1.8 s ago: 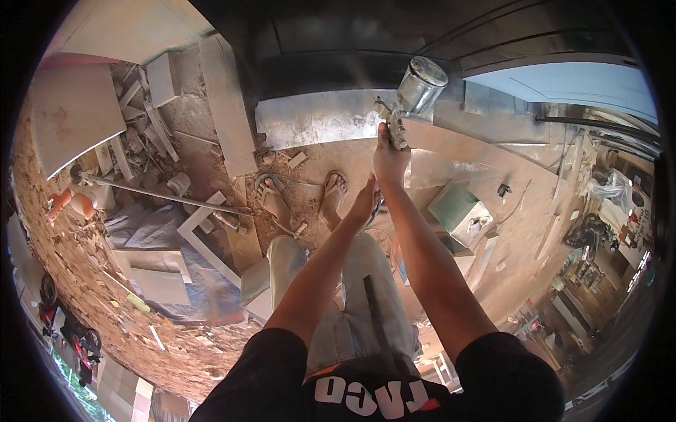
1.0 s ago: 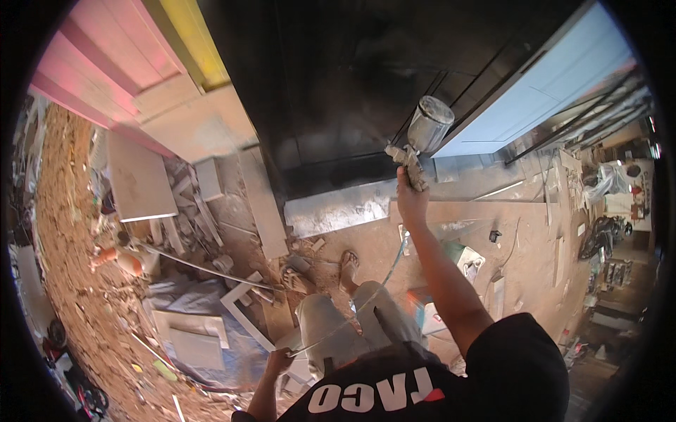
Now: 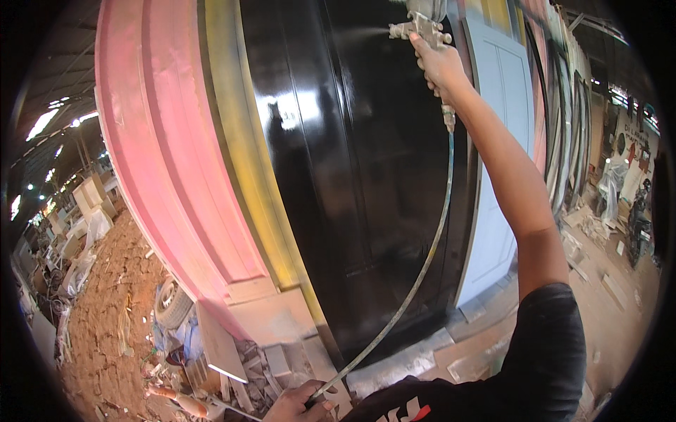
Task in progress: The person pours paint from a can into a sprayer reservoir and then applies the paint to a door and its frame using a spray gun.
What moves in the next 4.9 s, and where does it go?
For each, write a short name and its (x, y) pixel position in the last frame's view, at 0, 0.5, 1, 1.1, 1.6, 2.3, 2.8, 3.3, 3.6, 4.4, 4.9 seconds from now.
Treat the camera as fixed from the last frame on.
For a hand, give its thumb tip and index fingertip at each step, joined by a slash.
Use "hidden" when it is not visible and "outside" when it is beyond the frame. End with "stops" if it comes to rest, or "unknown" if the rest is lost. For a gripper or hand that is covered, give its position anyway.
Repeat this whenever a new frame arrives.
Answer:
metal spray gun with cup: (425, 25) outside outside outside (398, 152) (399, 311) (402, 346) (399, 353) (400, 331) (390, 183) (373, 29)
round metal cup lid: hidden hidden hidden hidden hidden (406, 283) (406, 324) (403, 333) (405, 307) (394, 124) hidden
blue-grey air hose: (417, 283) (398, 179) (384, 184) (380, 216) (370, 380) (368, 401) (381, 406) (383, 407) (382, 397) (372, 398) (366, 326)
left hand: (331, 402)/(332, 388) (359, 325)/(359, 303) (327, 335)/(329, 315) (308, 359)/(314, 342) (260, 421)/(273, 416) outside outside outside outside outside (271, 420)/(286, 415)
right hand: (411, 40)/(416, 60) outside outside outside (388, 167)/(397, 183) (389, 325)/(395, 326) (392, 354)/(397, 357) (390, 358)/(395, 364) (390, 342)/(394, 344) (379, 203)/(387, 216) (357, 46)/(369, 66)

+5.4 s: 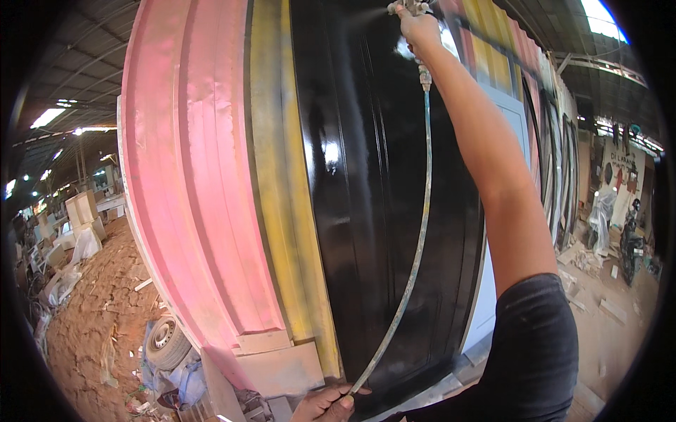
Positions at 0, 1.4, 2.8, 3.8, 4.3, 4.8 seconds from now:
metal spray gun with cup: (412, 7) (423, 289) (416, 392) (435, 279) (433, 158) (425, 46)
round metal cup lid: hidden (434, 251) (416, 374) (442, 235) hidden hidden
blue-grey air hose: (416, 264) (434, 385) outside outside (423, 371) (430, 277)
left hand: (353, 396)/(363, 392) (421, 354)/(433, 350) outside outside outside (395, 401)/(393, 389)
right hand: (395, 5)/(407, 24) (415, 304)/(420, 305) (410, 399)/(413, 401) (426, 296)/(429, 303) (422, 172)/(424, 191) (411, 50)/(414, 71)

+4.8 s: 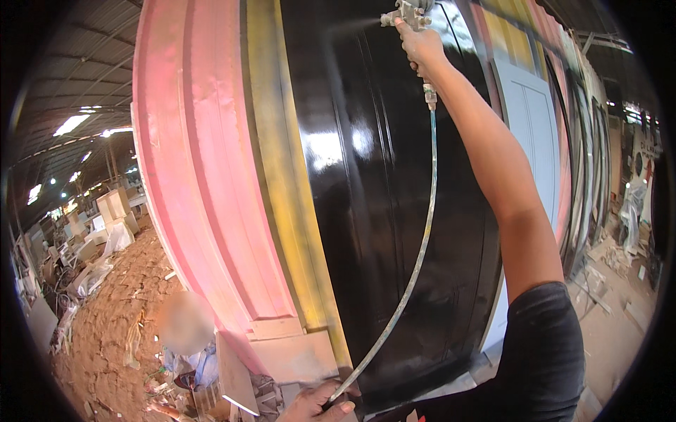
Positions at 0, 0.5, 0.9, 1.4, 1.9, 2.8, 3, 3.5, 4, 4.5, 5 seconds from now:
metal spray gun with cup: (410, 15) (397, 21) (395, 22) (424, 170) (423, 297) (422, 384) (419, 393) (413, 385) (416, 341) (415, 239) (409, 116)
round metal cup lid: hidden hidden hidden (422, 113) (426, 253) (424, 362) (421, 373) (416, 365) (422, 311) (417, 186) hidden
blue-grey air hose: (416, 272) (396, 190) (422, 262) (424, 390) outside outside outside outside outside outside (412, 360)
left hand: (355, 404)/(357, 391) (385, 345)/(381, 335) (356, 390)/(360, 379) outside outside outside outside outside outside outside outside
right hand: (395, 21)/(403, 43) outside (383, 29)/(394, 51) (415, 186)/(424, 207) (414, 315)/(420, 322) (415, 394)/(418, 394) (413, 401)/(417, 403) (407, 394)/(412, 398) (409, 355)/(412, 357) (403, 259)/(415, 268) (397, 128)/(406, 146)

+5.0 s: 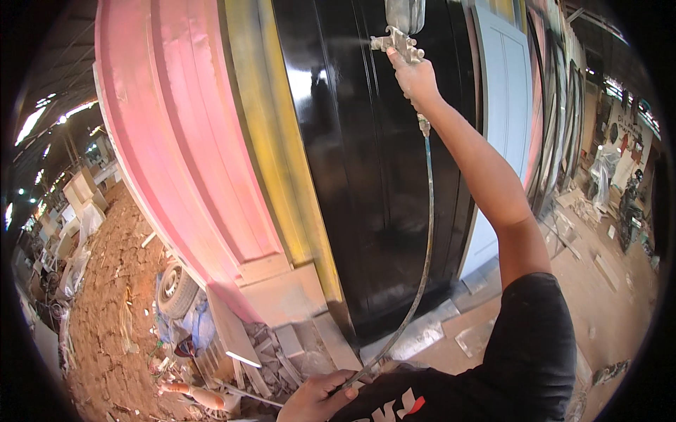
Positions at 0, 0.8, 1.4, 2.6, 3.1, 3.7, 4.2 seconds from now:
metal spray gun with cup: (401, 41) outside outside (401, 278) (410, 323) (399, 349) (461, 417)
round metal cup lid: hidden hidden hidden (402, 248) (406, 302) (381, 333) outside
blue-grey air hose: (427, 269) (386, 97) (396, 150) (392, 390) (424, 401) hidden hidden
left hand: (362, 385)/(363, 378) (371, 226)/(375, 221) (350, 256)/(359, 259) (409, 314)/(416, 312) (396, 414)/(393, 413) outside (511, 409)/(507, 414)
right hand: (389, 52)/(397, 68) outside outside (396, 291)/(400, 298) (406, 335)/(410, 338) (421, 358)/(411, 354) (483, 404)/(469, 410)

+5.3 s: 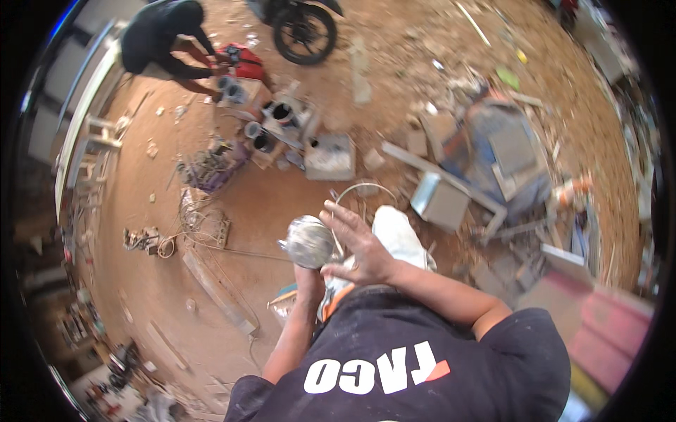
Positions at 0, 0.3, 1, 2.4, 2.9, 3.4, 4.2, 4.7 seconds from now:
metal spray gun with cup: (304, 247) (290, 209) (271, 165) (287, 141) (281, 146) (269, 152) (286, 144) (357, 178)
round metal cup lid: (309, 239) (296, 198) (336, 153) (293, 140) (293, 140) (293, 140) (285, 114) (377, 181)
blue-grey air hose: (364, 187) (308, 165) (302, 171) (265, 184) (265, 185) (263, 175) (267, 152) (350, 241)
open can of black paint with stir stick: (283, 114) (283, 114) (283, 114) (274, 121) (269, 120) (275, 111) (283, 110) (283, 110)
left hand: (312, 247)/(312, 236) (301, 204)/(296, 191) (276, 165)/(272, 163) (291, 144)/(286, 146) (286, 148)/(281, 150) (275, 152)/(270, 151) (290, 145)/(291, 141) (366, 193)/(373, 197)
right hand: (328, 272)/(325, 215) (287, 219)/(264, 187) (317, 154)/(316, 133) (282, 121)/(277, 110) (282, 124)/(268, 111) (278, 123)/(283, 96) (279, 124)/(284, 103) (357, 184)/(373, 170)

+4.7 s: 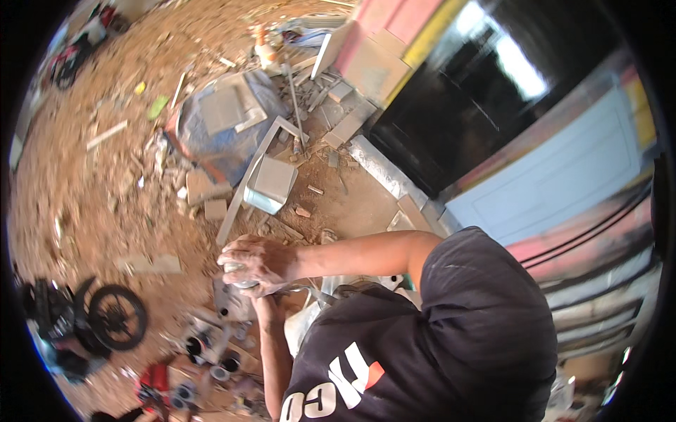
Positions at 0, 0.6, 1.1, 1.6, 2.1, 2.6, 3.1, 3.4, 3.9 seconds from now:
metal spray gun with cup: (245, 285) (363, 172) (416, 150) (427, 111) (431, 83) (468, 76) (466, 105) (440, 129) (412, 154)
round metal cup lid: (241, 274) (391, 144) (444, 131) (444, 109) (459, 79) (495, 75) (484, 101) (454, 125) (421, 147)
blue-grey air hose: (304, 287) hidden hidden hidden (402, 122) (441, 113) (400, 172) (392, 176) (383, 187)
left hand: (257, 276)/(261, 268) (377, 176)/(370, 167) (422, 161)/(422, 149) (433, 111)/(431, 107) (405, 104)/(409, 114) (442, 106)/(446, 116) (349, 157)/(349, 157) (347, 157)/(347, 155) (343, 170)/(342, 168)
right hand: (246, 293)/(231, 280) (385, 159)/(382, 137) (436, 144)/(433, 124) (416, 133)/(423, 120) (421, 86)/(419, 91) (458, 79)/(456, 82) (459, 106)/(456, 111) (434, 130)/(431, 135) (407, 153)/(406, 161)

